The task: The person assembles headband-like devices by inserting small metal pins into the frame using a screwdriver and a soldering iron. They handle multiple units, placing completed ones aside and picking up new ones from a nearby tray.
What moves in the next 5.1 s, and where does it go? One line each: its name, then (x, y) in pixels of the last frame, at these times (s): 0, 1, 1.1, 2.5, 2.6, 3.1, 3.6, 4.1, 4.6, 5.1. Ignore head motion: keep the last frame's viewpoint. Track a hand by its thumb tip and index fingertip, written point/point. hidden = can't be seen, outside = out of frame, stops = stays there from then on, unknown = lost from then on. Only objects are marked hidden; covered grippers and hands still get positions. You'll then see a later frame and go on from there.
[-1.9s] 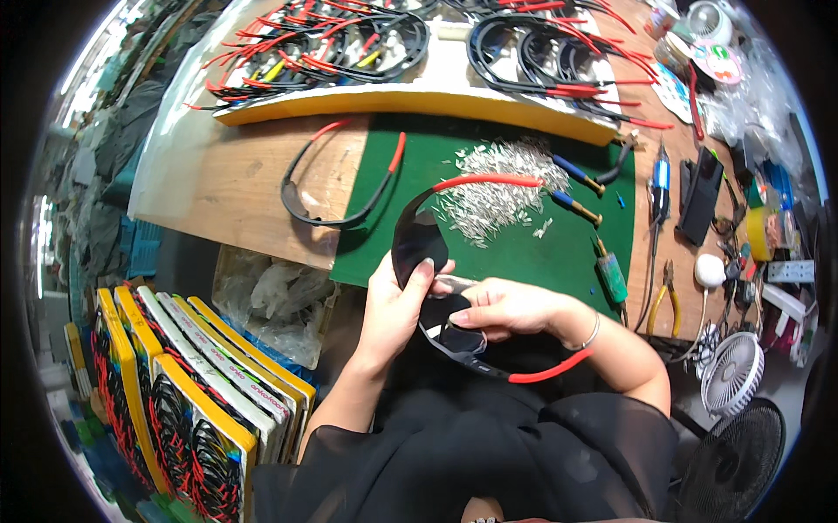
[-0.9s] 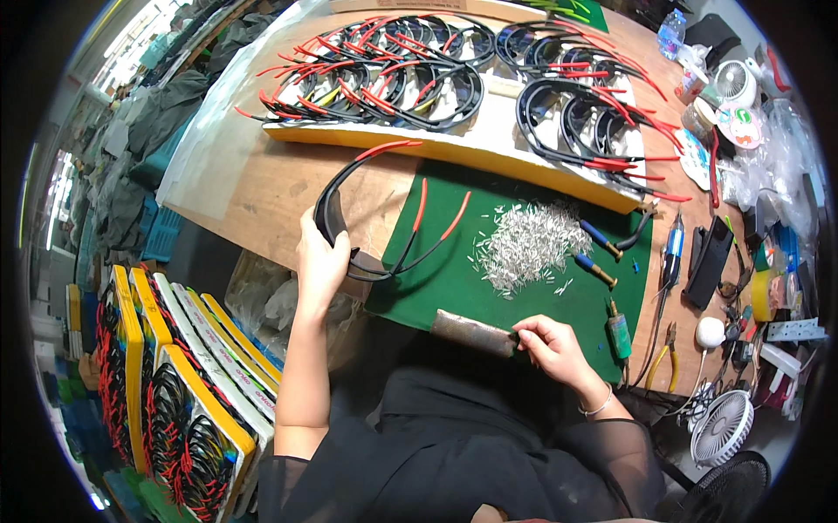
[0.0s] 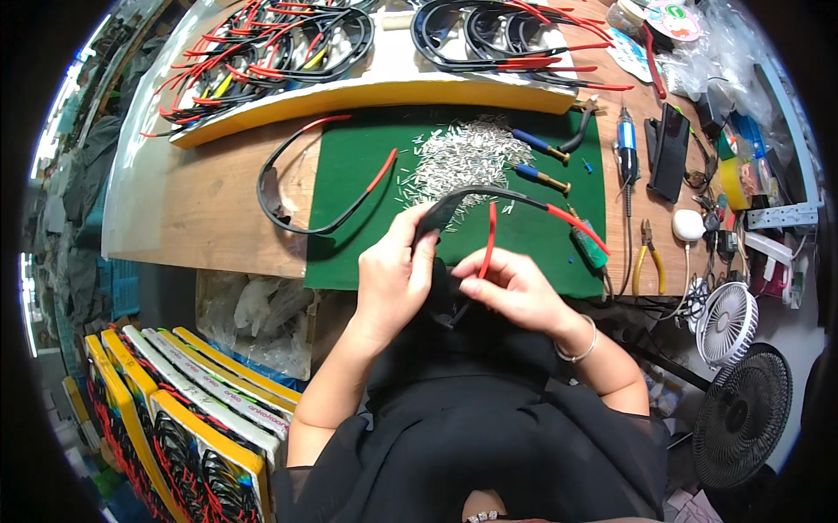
black sunglasses with red temple tips: (439, 251) (424, 239) (431, 237) (405, 255) (411, 254) (422, 259) (426, 268) (445, 284) (449, 284) (431, 286)
blue and black electric screwdriver: (627, 146) (627, 146) (627, 146) (539, 312) (535, 319) (529, 312) (530, 311) (532, 310) (533, 316) (566, 306)
left hand: (429, 235)/(426, 209) (458, 276)/(475, 283) (478, 289)/(493, 299) (458, 292)/(471, 294) (459, 294)/(472, 296) (469, 295)/(480, 299) (471, 296)/(481, 300) (463, 295)/(475, 293) (461, 300)/(473, 301) (462, 312)/(472, 313)
right hand: (464, 289)/(461, 280) (535, 263)/(536, 242) (554, 243)/(557, 226) (541, 337)/(532, 292) (534, 341)/(526, 298) (533, 330)/(524, 294) (534, 330)/(525, 293) (534, 328)/(530, 292) (536, 332)/(532, 293) (566, 320)/(565, 283)

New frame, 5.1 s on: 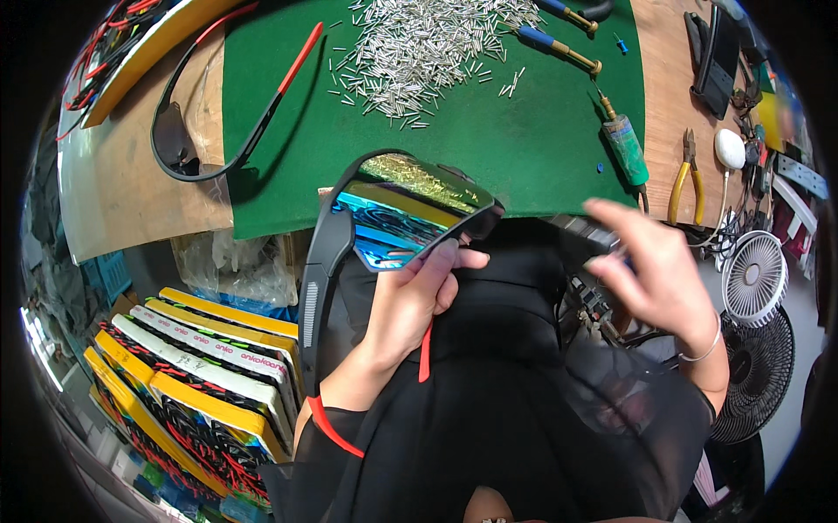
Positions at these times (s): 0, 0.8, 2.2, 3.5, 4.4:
black sunglasses with red temple tips: (395, 216) (435, 200) (494, 218) (418, 236) (414, 217)
blue and black electric screwdriver: (600, 243) (674, 82) stops
small blue and brass screwdriver: (555, 46) (555, 46) (555, 46) (555, 46) (524, 127)
left hand: (448, 241)/(463, 241) (477, 248)/(490, 246) (483, 261)/(496, 248) (474, 239)/(484, 256) (467, 235)/(481, 250)
right hand: (597, 262)/(598, 208) (617, 189)/(616, 133) (531, 221)/(518, 193) (586, 217)/(595, 190) (528, 140)/(519, 103)

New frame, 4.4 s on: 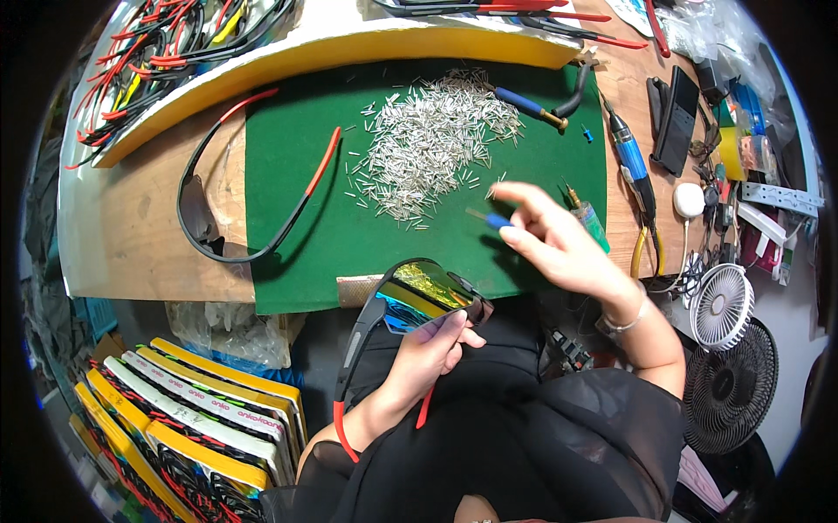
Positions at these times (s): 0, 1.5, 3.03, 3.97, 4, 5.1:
black sunglasses with red temple tips: (412, 298) (408, 306) (416, 309) (457, 304) (459, 306) (435, 271)
left hand: (457, 312)/(468, 323) (454, 306)/(469, 324) (458, 312)/(473, 322) (469, 323)/(480, 325) (467, 324)/(478, 324) (470, 305)/(481, 305)
right hand: (506, 236)/(498, 202) (506, 221)/(490, 193) (517, 235)/(500, 208) (506, 237)/(477, 212) (506, 236)/(477, 211) (514, 316)/(503, 302)

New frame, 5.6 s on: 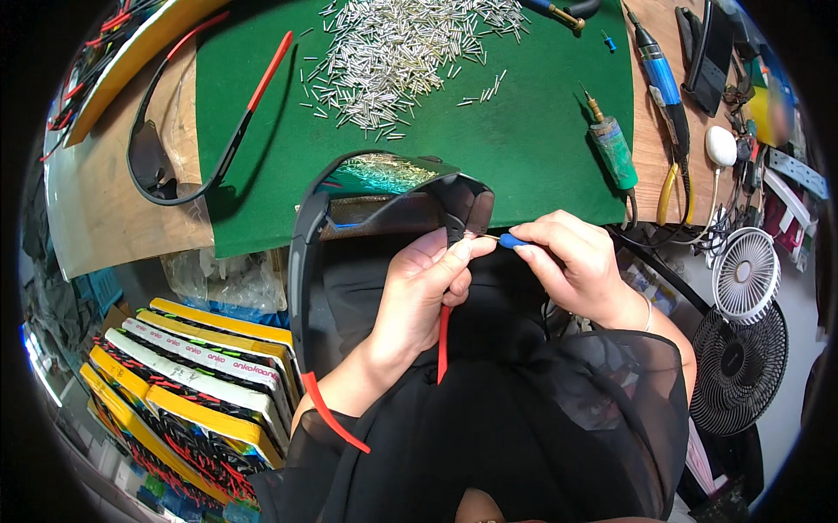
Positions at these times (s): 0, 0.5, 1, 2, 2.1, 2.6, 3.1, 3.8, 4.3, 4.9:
black sunglasses with red temple tips: (386, 199) (390, 205) (408, 219) (404, 242) (419, 224) (408, 230) (392, 226) (384, 225) (380, 220) (403, 223)
left hand: (470, 241)/(488, 245) (466, 243)/(485, 244) (466, 237)/(481, 240) (466, 244)/(476, 247) (469, 243)/(479, 245) (462, 240)/(474, 242) (460, 238)/(469, 238) stops
right hand: (523, 247)/(522, 232) (515, 256)/(520, 235) (512, 259)/(524, 232) (530, 262)/(528, 231) (533, 254)/(530, 238) (516, 252)/(522, 235) (514, 264)/(516, 235) (505, 259)/(515, 250) (503, 255)/(527, 238) (498, 249)/(515, 254)

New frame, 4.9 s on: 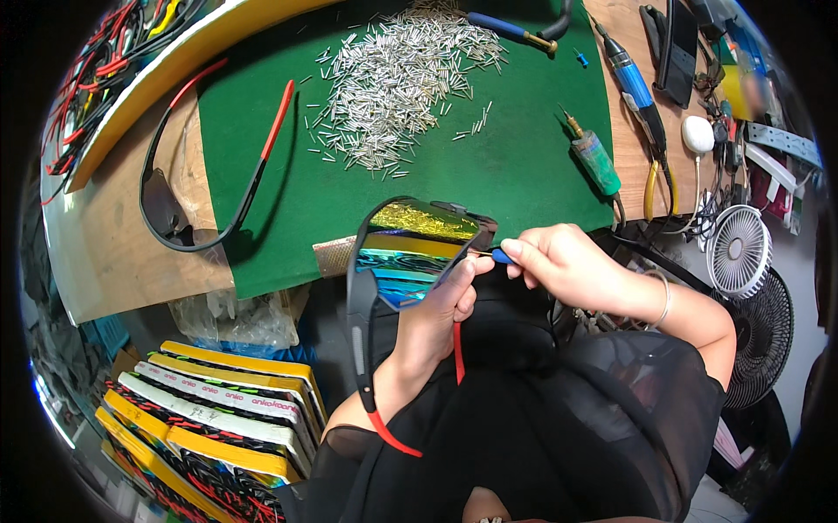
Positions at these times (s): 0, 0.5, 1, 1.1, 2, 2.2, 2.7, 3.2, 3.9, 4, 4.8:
black sunglasses with red temple tips: (412, 251) (420, 250) (420, 253) (410, 254) (413, 253) (411, 248) (406, 254) (406, 256) (397, 295) (397, 302) (400, 314)
right hand: (502, 266)/(518, 268) (505, 268)/(524, 252) (506, 268)/(521, 253) (501, 272)/(515, 253) (507, 265)/(518, 246) (500, 245)/(529, 283) (498, 245)/(522, 273) (509, 261)/(515, 249) (510, 264)/(508, 250) (504, 265)/(508, 252) (493, 267)/(512, 260)

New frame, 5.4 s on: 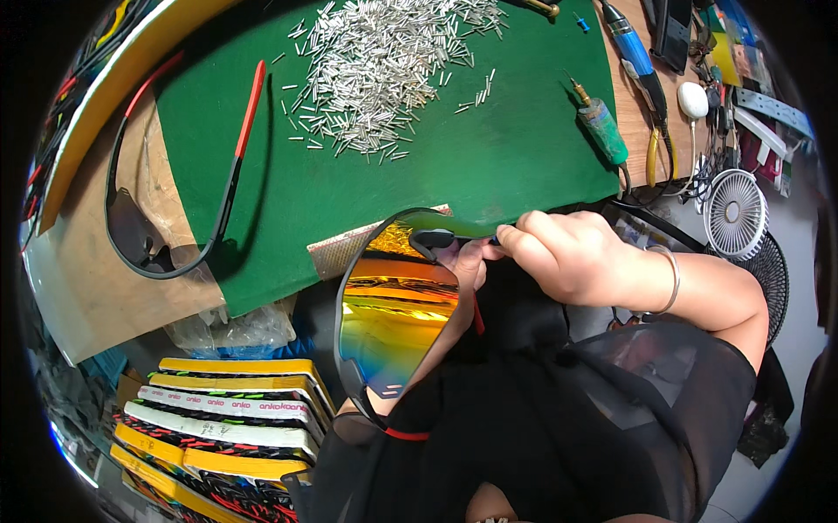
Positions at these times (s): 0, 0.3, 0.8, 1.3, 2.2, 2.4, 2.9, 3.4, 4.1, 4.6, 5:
black sunglasses with red temple tips: (397, 298) (399, 295) (405, 294) (370, 248) (437, 179) (449, 233) (354, 196) (413, 172) (434, 153) (421, 155) (427, 170)
small blue and brass screwdriver: (498, 241) (501, 240) (507, 238) (548, 243) hidden hidden (524, 155) (573, 201) (560, 250) (531, 212) (540, 157)
left hand: (471, 235)/(483, 235) (476, 241)/(483, 241) (474, 235)/(482, 236) (464, 241)/(471, 234) (477, 240)/(467, 211) (469, 204)/(419, 145) (312, 165)/(302, 123) (363, 112)/(361, 89) (450, 101)/(394, 81) (438, 115)/(364, 76) (446, 131)/(401, 99)
right hand: (517, 251)/(521, 242) (503, 241)/(515, 239) (509, 255)/(525, 241) (553, 259)/(550, 236) (508, 202)/(513, 212) (488, 265)/(522, 260) (515, 177)/(502, 171) (520, 236)/(521, 214) (556, 270)/(542, 239) (540, 216)/(537, 201) (498, 179)/(502, 169)

